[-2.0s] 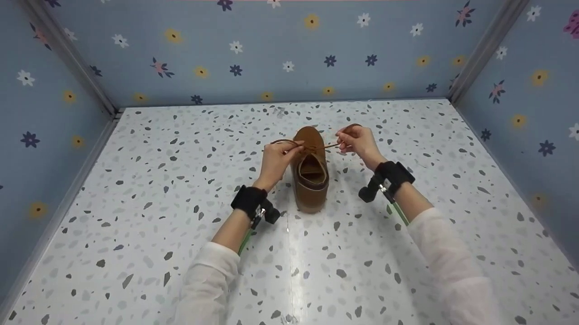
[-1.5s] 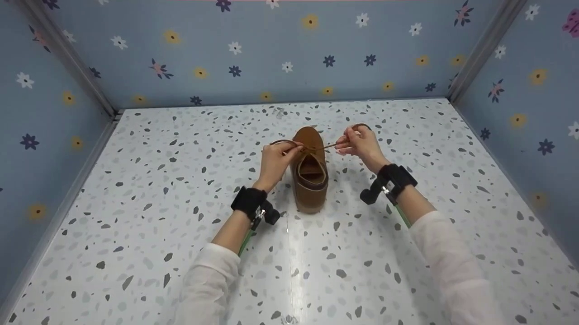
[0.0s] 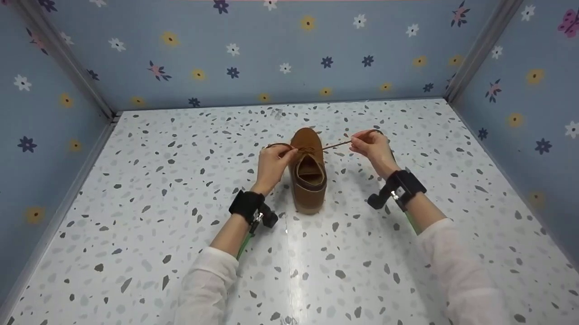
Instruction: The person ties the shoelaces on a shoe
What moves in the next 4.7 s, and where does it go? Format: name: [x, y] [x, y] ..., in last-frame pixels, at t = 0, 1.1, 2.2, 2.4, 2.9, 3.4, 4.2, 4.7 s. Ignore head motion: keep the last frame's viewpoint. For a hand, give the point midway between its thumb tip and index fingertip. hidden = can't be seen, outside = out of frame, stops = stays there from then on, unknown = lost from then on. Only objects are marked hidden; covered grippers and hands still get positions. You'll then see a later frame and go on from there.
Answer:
right hand: [350, 135] [359, 137] [363, 139] [364, 138] [364, 139] [365, 140] [352, 137] [334, 140]

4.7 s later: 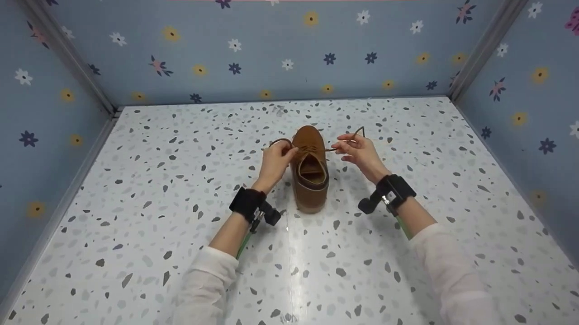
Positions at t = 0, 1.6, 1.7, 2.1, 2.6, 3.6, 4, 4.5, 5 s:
left hand: [290, 145] [293, 137] [295, 137] [297, 136] [295, 141] [298, 143] stops
right hand: [336, 138] [336, 133] [335, 130] [331, 121] [325, 113] [286, 110] [290, 112] [302, 121] [306, 127]

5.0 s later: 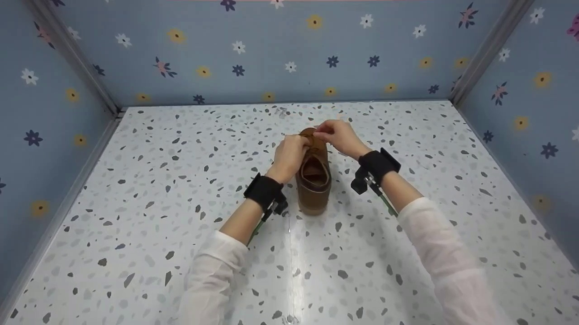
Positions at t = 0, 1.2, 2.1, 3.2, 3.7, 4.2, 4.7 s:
left hand: [303, 143] [277, 132] [284, 139] [281, 126] [275, 135] [293, 167] [323, 191]

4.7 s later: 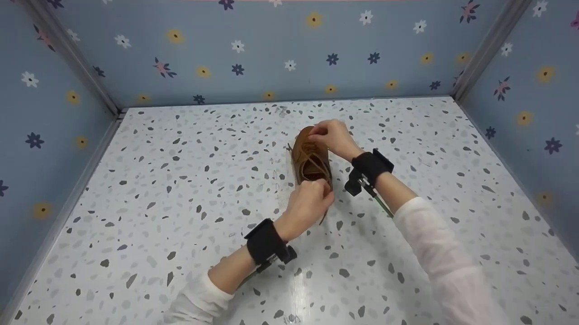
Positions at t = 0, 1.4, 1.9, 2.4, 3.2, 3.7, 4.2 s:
left hand: [323, 190] [297, 141] [296, 141] [303, 139] stops
right hand: [304, 133] [304, 135] [303, 135] [301, 133] [301, 130] [310, 133] [306, 153]

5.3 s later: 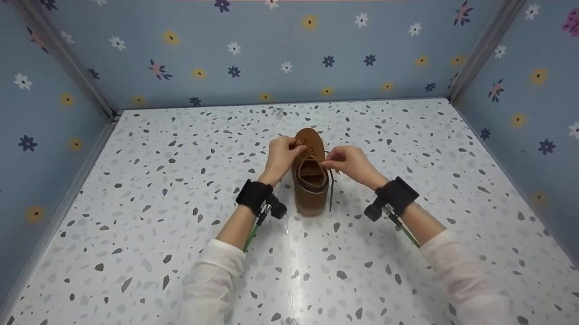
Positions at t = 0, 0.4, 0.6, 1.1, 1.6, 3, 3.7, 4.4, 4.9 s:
right hand: [319, 160] [319, 150] [317, 148] [313, 147] [310, 145] [314, 132] [303, 138] [307, 138] [316, 136]

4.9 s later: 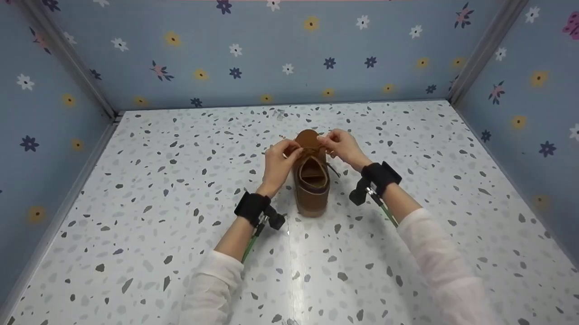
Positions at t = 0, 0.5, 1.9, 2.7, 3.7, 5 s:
left hand: [293, 145] [289, 147] [284, 151] [284, 171] [275, 175] [264, 170]

